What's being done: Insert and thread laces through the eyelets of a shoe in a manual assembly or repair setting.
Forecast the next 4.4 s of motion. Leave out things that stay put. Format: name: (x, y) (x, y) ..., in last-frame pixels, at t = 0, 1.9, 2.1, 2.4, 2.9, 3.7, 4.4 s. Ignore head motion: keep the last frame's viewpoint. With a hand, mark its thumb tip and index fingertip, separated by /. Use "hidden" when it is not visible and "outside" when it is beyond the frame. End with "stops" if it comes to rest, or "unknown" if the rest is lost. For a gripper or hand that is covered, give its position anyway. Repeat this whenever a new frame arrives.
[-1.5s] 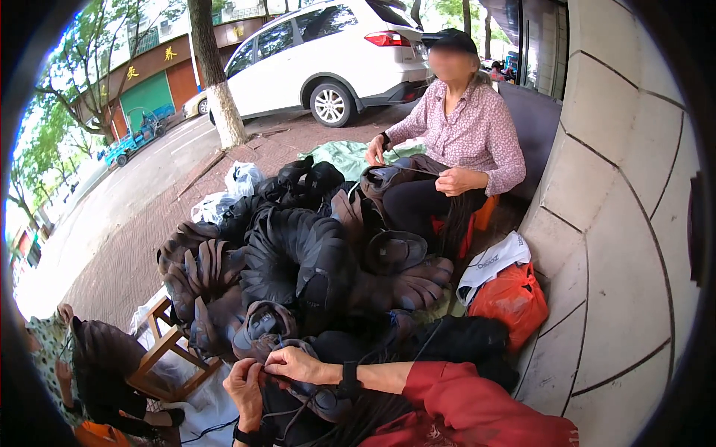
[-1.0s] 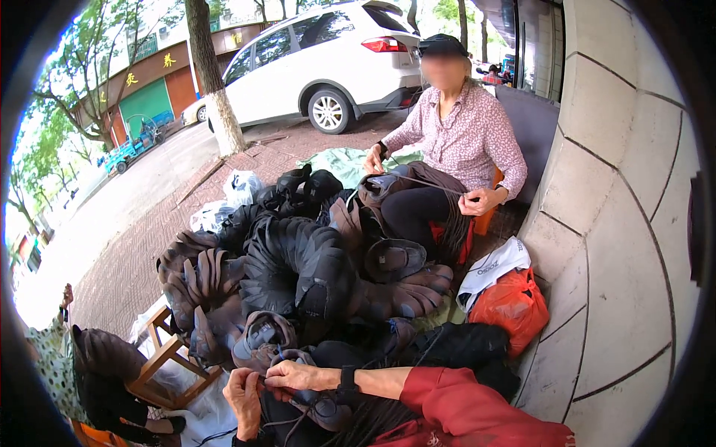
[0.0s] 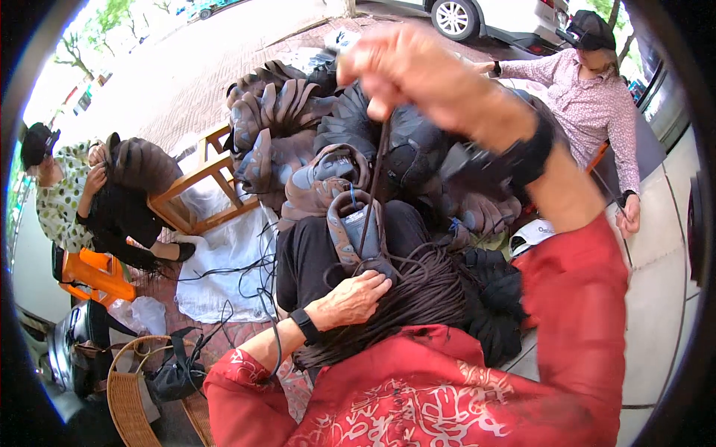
dark brown shoelace: (375, 184) (421, 151) (423, 152) (413, 154) (393, 158) (409, 141) (380, 218)
left hand: (377, 306)/(393, 283) (355, 271)/(346, 272) (354, 271)/(346, 275) (381, 304)/(391, 285) (375, 299)/(391, 277) (368, 282)/(374, 256) (262, 265)/(274, 291)
right hand: (350, 50)/(354, 80) outside outside unknown

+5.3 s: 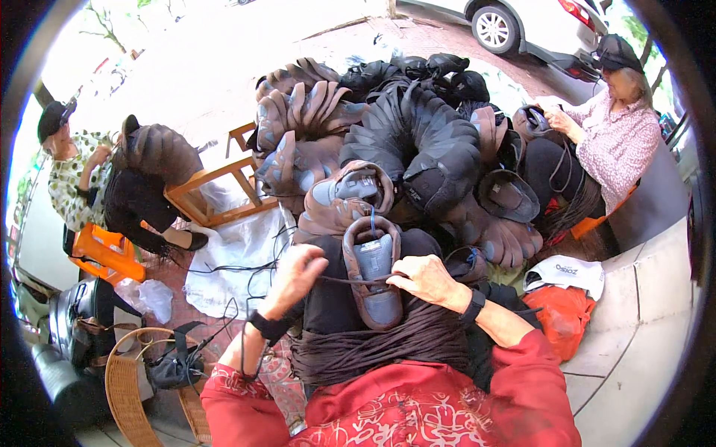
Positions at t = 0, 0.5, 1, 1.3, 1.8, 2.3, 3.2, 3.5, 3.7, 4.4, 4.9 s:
brown and blue-grey shoe upper: (374, 272) (386, 256) (379, 249) (378, 249) (383, 257) (375, 259) (377, 256) (381, 254) (383, 254) (384, 253) (392, 267)
dark brown shoelace: (358, 280) hidden hidden hidden hidden (387, 280) (392, 278) (392, 279) (392, 279) (393, 282) (396, 293)
left hand: (322, 262)/(320, 255) (351, 283)/(342, 283) (356, 283)/(341, 285) (357, 286)/(341, 287) (373, 289)/(367, 285) (377, 284)/(372, 282) (380, 285)/(376, 284) (383, 285)/(381, 283) (385, 286)/(383, 284) (384, 284)/(378, 284) (380, 295)/(375, 292)
right hand: (393, 280)/(401, 274) (376, 277)/(386, 287) (377, 273)/(385, 271) (373, 281)/(382, 275) (383, 283)/(389, 277) (391, 278)/(395, 272) (400, 277)/(407, 272) (404, 278)/(411, 272) (404, 279)/(412, 273) (402, 277)/(408, 272) (406, 287)/(412, 283)

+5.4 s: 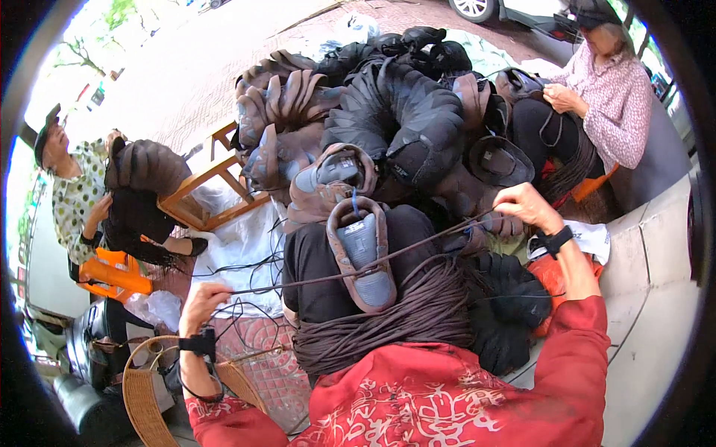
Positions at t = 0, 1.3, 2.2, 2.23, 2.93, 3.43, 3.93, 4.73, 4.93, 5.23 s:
dark brown shoelace: (364, 269) (363, 270) (378, 265) (378, 265) (352, 273) (356, 272) (357, 270) (386, 234) (378, 248) (365, 275)
left hand: (228, 296)/(230, 292) (131, 268)/(130, 260) (374, 252)/(378, 252) (375, 251)/(379, 252) (343, 273)/(344, 271) (346, 271)/(342, 270) (350, 270)/(350, 273) (347, 276)/(351, 261) (345, 279)/(347, 264) (346, 308)/(343, 294)
right hand: (498, 209)/(497, 208) (481, 222)/(479, 206) (390, 257)/(391, 254) (390, 255)/(391, 254) (359, 265)/(356, 256) (366, 267)/(361, 260) (365, 266)/(356, 261) (483, 143)/(481, 133) (449, 169)/(445, 157) (374, 258)/(372, 247)

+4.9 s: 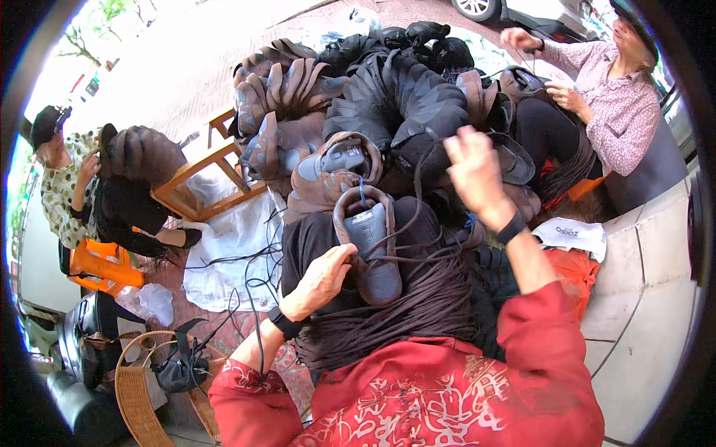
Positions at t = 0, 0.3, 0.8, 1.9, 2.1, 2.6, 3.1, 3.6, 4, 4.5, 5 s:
dark brown shoelace: (389, 237) (373, 265) (373, 262) (372, 261) (374, 261) (375, 261) (373, 261) (372, 261) (371, 260) (372, 261) (366, 260)
left hand: (353, 268)/(356, 253) (352, 299)/(350, 284) (360, 266)/(357, 262) (362, 259)/(352, 257) (358, 262)/(354, 242) (370, 265)/(361, 262) (365, 273)/(359, 266) (361, 259)/(351, 260) (362, 262)/(352, 262) (360, 260)/(346, 264) (353, 264)/(340, 266)
right hand: (462, 161)/(459, 149) (384, 247)/(382, 236) (389, 240)/(384, 229) (383, 242)/(376, 230) (382, 243)/(378, 233) (380, 243)/(373, 230) (388, 246)/(390, 239) (384, 244)/(383, 236) (382, 248)/(385, 238) (382, 254)/(390, 245) (375, 254)/(387, 247)

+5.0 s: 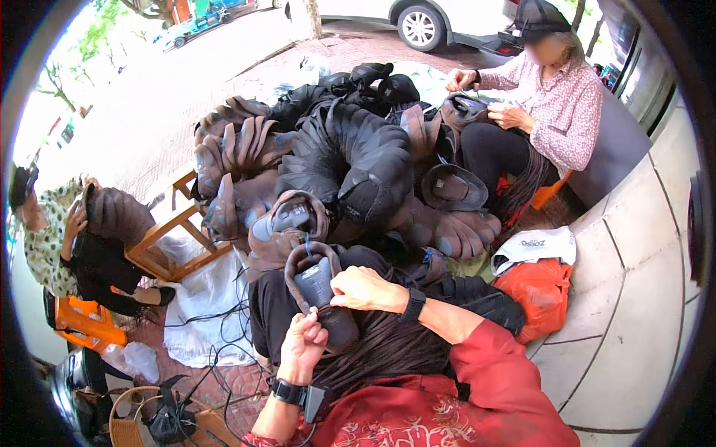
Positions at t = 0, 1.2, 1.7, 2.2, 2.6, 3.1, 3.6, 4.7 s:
brown and blue-grey shoe upper: (320, 295) (323, 294) (324, 294) (326, 294) (326, 292) (327, 293) (323, 296) (324, 277)
dark brown shoelace: (323, 308) (327, 306) (329, 305) (332, 301) (337, 296) (325, 297) (316, 297) hidden
left hand: (312, 313)/(301, 316) (315, 310)/(307, 309) (313, 308)/(317, 291) (320, 293)/(324, 285) (337, 298)/(338, 292) (274, 296)/(272, 295) (258, 299)/(248, 276) (301, 303)/(292, 310)
right hand: (331, 301)/(343, 294) (333, 298)/(344, 300) (333, 295)/(342, 292) (348, 296)/(335, 277) (349, 295)/(346, 277) (348, 291)/(346, 278) (354, 309)/(349, 287) (348, 301)/(352, 306)

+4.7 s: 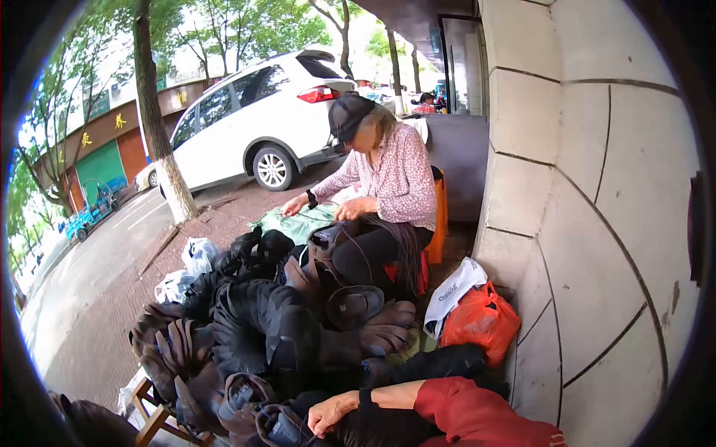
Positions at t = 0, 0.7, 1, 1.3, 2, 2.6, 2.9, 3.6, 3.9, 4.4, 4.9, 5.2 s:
brown and blue-grey shoe upper: (286, 428) (294, 437) (293, 444) outside outside stops
dark brown shoelace: hidden outside (296, 446) (300, 438) (303, 443) (300, 444) (306, 446) outside (305, 444) outside (301, 445) outside
left hand: outside outside outside outside outside outside/(269, 446) outside/(280, 446) outside outside outside outside (312, 446)/(305, 440)
right hand: (318, 435)/(325, 437) (324, 434)/(321, 429) (317, 436)/(305, 428) outside (316, 434)/(309, 430) (307, 429)/(303, 427) (310, 432)/(309, 428) (314, 440)/(314, 435) (311, 436)/(313, 430) (306, 434)/(306, 429) (307, 428)/(306, 422) (278, 439)/(279, 433)

